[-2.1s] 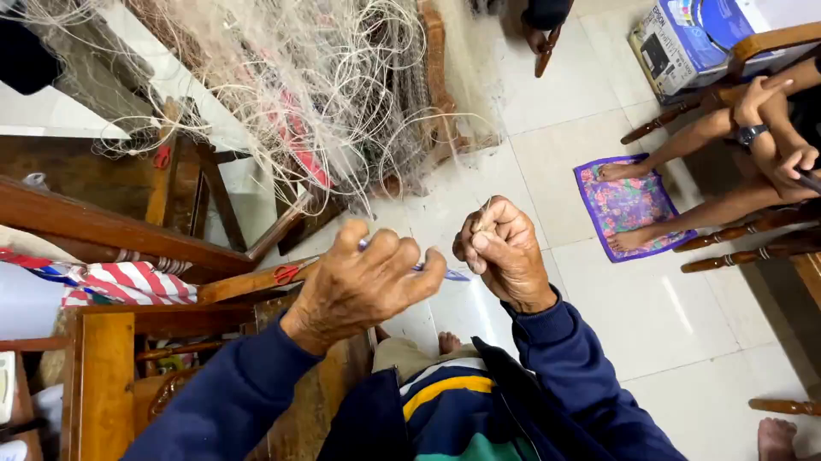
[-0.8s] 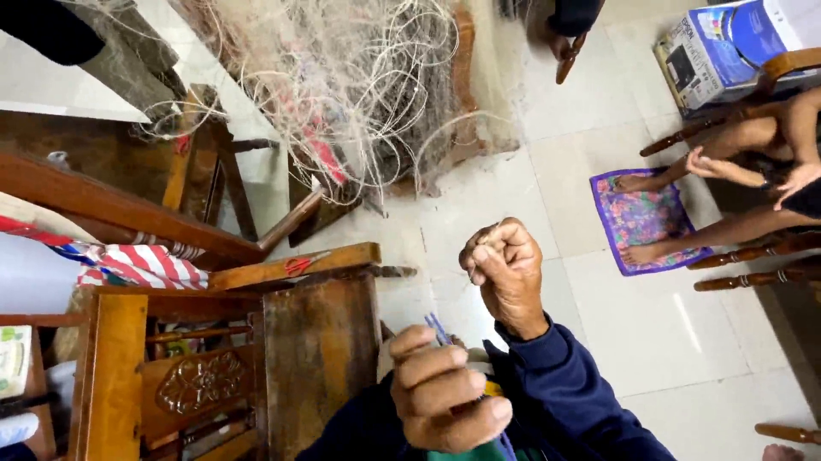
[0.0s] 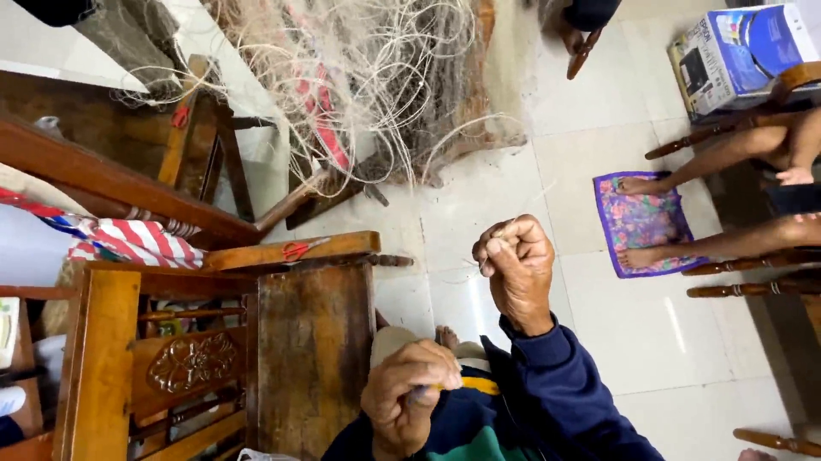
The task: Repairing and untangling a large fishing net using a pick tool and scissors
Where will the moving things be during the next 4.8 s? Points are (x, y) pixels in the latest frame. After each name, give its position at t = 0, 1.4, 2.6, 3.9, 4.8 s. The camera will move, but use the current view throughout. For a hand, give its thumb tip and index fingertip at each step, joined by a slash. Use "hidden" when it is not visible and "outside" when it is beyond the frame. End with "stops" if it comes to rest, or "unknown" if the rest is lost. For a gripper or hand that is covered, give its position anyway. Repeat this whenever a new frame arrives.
blue netting needle: hidden (402, 315) (472, 362) (467, 259) (420, 253)
white fishing net line: (498, 242) (515, 229) (502, 223) (494, 238) (482, 243)
left hand: (433, 388)/(441, 375) (409, 314)/(411, 304) (481, 366)/(487, 362) (470, 273)/(478, 263) (410, 239)/(420, 223)
right hand: (491, 240)/(504, 240) (504, 229)/(518, 227) (491, 224)/(504, 226) (485, 239)/(498, 243) (473, 244)/(485, 245)

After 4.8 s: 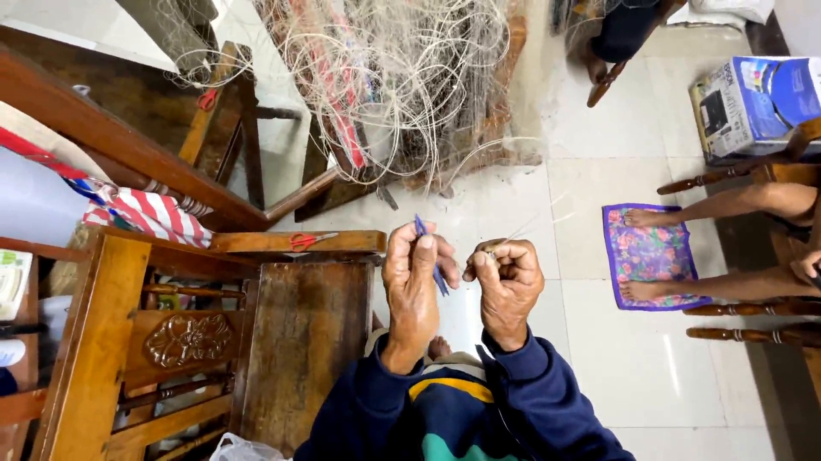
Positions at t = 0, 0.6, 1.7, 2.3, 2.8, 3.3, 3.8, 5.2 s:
blue netting needle: (430, 254) (385, 238) (310, 337) (297, 348) (268, 342) (274, 349) (287, 338) (449, 284)
white fishing net line: (491, 252) (488, 251) (489, 250) (485, 253) (489, 256) (480, 256) (485, 255) (719, 277)
left hand: (422, 239)/(433, 225) (384, 244)/(398, 224) (313, 336)/(335, 331) (321, 343)/(316, 325) (297, 331)/(299, 330) (297, 342)/(303, 342) (307, 328)/(314, 334) (484, 292)/(485, 290)
right hand: (482, 252)/(495, 254) (483, 251)/(496, 253) (481, 251)/(494, 256) (476, 253)/(489, 258) (482, 255)/(495, 259) (472, 258)/(486, 261) (478, 254)/(492, 259) (745, 270)/(746, 276)

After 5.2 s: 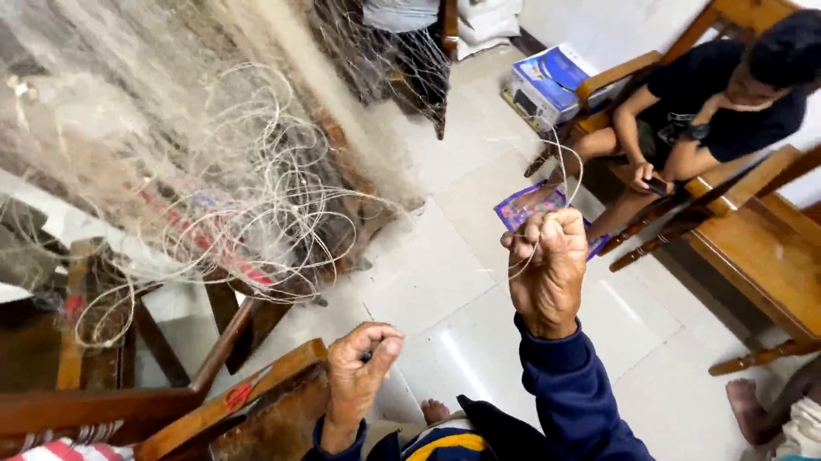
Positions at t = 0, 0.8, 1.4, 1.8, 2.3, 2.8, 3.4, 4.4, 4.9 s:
blue netting needle: (367, 355) (377, 226) (278, 313) (291, 301) (296, 313) (278, 336) (274, 358) (265, 380) (256, 378)
white fishing net line: (539, 237) (542, 239) (478, 228) (464, 230) (451, 241) (425, 259) (409, 270) (393, 294) (388, 299)
left hand: (398, 344)/(401, 340) (375, 189)/(400, 183) (276, 289)/(309, 275) (282, 279)/(310, 266) (271, 294)/(301, 282) (255, 317)/(287, 303) (255, 339)/(287, 329) (234, 362)/(264, 344) (230, 358)/(263, 343)
right hand: (548, 224)/(553, 227) (547, 234)/(551, 229) (483, 220)/(484, 224) (472, 217)/(472, 220) (462, 224)/(457, 220) (429, 253)/(430, 232) (415, 256)/(403, 244) (383, 311)/(382, 259) (374, 298)/(380, 255)

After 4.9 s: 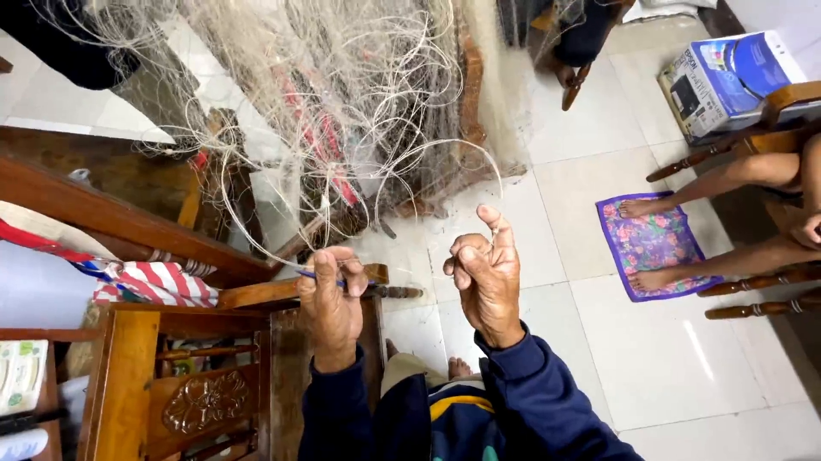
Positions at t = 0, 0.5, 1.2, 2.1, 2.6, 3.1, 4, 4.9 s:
blue netting needle: (336, 280) (343, 277) (364, 292) (407, 325) (402, 278) (416, 276) stops
white fishing net line: (477, 256) (463, 249) (473, 249) (468, 251) (464, 259) stops
left hand: (321, 255)/(350, 253) (322, 254)/(349, 266) (344, 285)/(368, 274) (434, 310)/(433, 301) (443, 277)/(427, 253) (465, 266)/(454, 254) (452, 257)/(450, 253) (455, 259)/(455, 257)
right hand: (464, 250)/(483, 210) (462, 249)/(461, 212) (462, 246)/(476, 209) (459, 248)/(478, 209) (462, 255)/(486, 210) (466, 258)/(491, 213) (468, 259)/(497, 212) (462, 262)/(490, 215)

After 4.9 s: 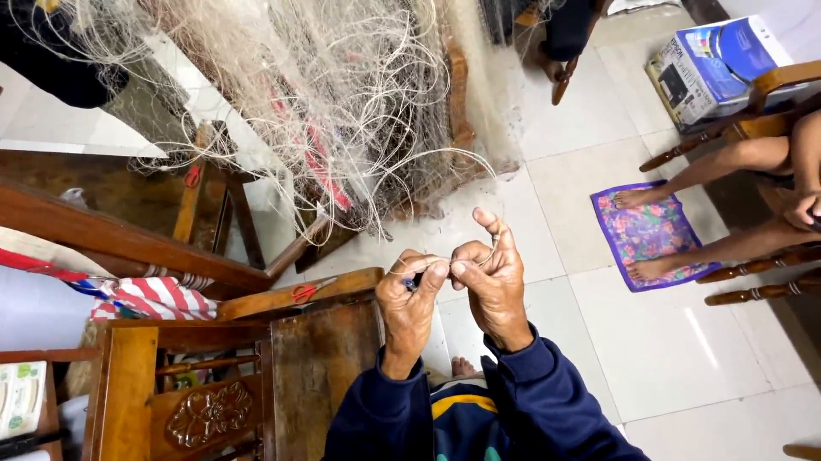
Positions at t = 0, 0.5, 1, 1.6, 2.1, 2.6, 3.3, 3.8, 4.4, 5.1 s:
blue netting needle: (410, 282) (396, 281) (432, 276) (429, 270) (418, 276) (411, 285) (396, 295) (384, 299) (288, 318) (373, 236)
white fishing net line: (452, 261) (464, 260) (464, 261) (462, 264) (450, 269) (445, 273) (432, 283) (430, 285) (440, 280) (470, 273)
left hand: (446, 263)/(446, 260) (397, 286)/(409, 253) (437, 284)/(438, 258) (425, 283)/(428, 263) (431, 267)/(412, 265) (433, 276)/(403, 272) (416, 282)/(381, 269) (398, 312)/(401, 301) (290, 334)/(326, 316) (374, 260)/(369, 219)
right hand: (453, 264)/(480, 216) (458, 257)/(485, 213) (461, 257)/(489, 219) (457, 259)/(483, 223) (447, 267)/(473, 229) (442, 270)/(467, 232) (429, 281)/(453, 241) (423, 283)/(448, 242) (435, 276)/(457, 242) (465, 270)/(489, 236)

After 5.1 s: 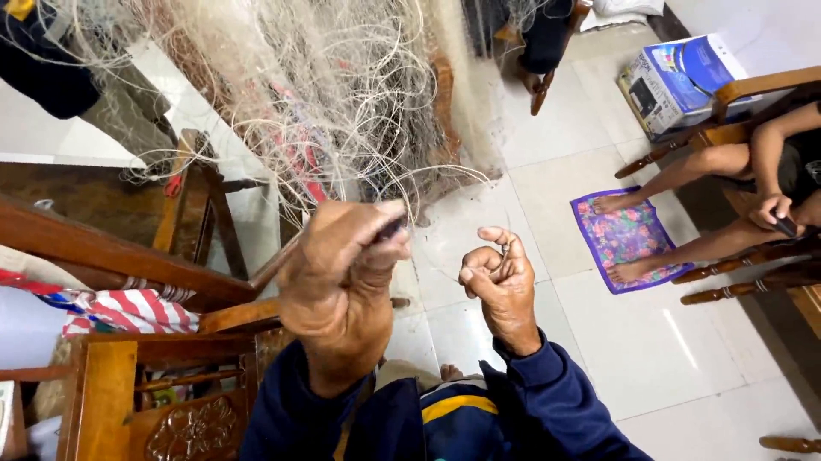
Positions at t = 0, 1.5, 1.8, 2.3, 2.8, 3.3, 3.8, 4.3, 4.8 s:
blue netting needle: (389, 229) (410, 233) (411, 240) (409, 254) (415, 311) (419, 268) (425, 252) (449, 252) (387, 256)
white fishing net line: (467, 274) (489, 272) (485, 274) (482, 279) (474, 284) (473, 289) (479, 291) (478, 293) (470, 290)
left hand: (390, 252)/(385, 213) (405, 232)/(415, 227) (401, 242)/(406, 230) (387, 252)/(401, 251) (395, 324)/(396, 299) (409, 273)/(414, 261) (423, 244)/(428, 251) (418, 243)/(431, 247) (362, 254)/(373, 252)
right hand: (462, 271)/(485, 237) (487, 267)/(512, 237) (481, 269)/(508, 238) (479, 276)/(505, 242) (470, 279)/(494, 246) (470, 283)/(493, 251) (475, 285)/(502, 252) (474, 288)/(500, 255) (467, 285)/(494, 250)

